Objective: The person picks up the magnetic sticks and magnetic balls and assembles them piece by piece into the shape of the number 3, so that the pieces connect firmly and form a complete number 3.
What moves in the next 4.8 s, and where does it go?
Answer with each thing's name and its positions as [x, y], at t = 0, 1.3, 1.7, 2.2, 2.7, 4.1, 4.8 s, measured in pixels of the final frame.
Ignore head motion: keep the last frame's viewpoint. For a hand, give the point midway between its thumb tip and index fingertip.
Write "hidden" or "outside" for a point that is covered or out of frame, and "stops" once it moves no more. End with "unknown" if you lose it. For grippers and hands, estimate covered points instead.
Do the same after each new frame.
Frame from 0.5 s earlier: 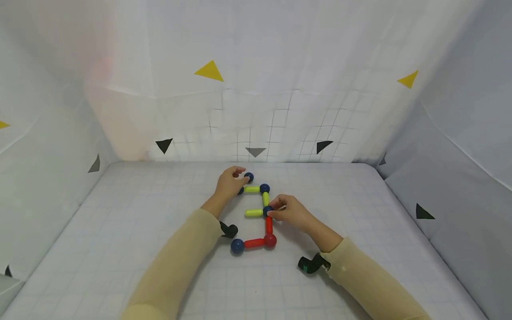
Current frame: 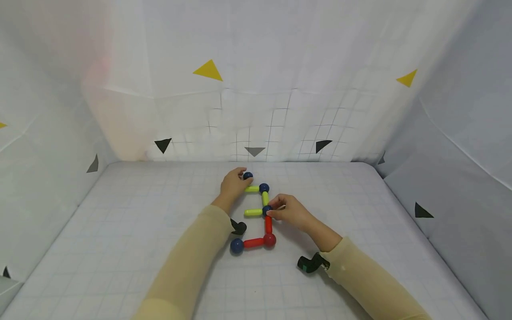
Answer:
small blue magnetic ball: [248, 177] [243, 173] [239, 181] [235, 202] [237, 213] stops
left hand: [254, 174] [249, 171] [246, 180] [243, 202] [244, 213] [246, 209] [245, 209]

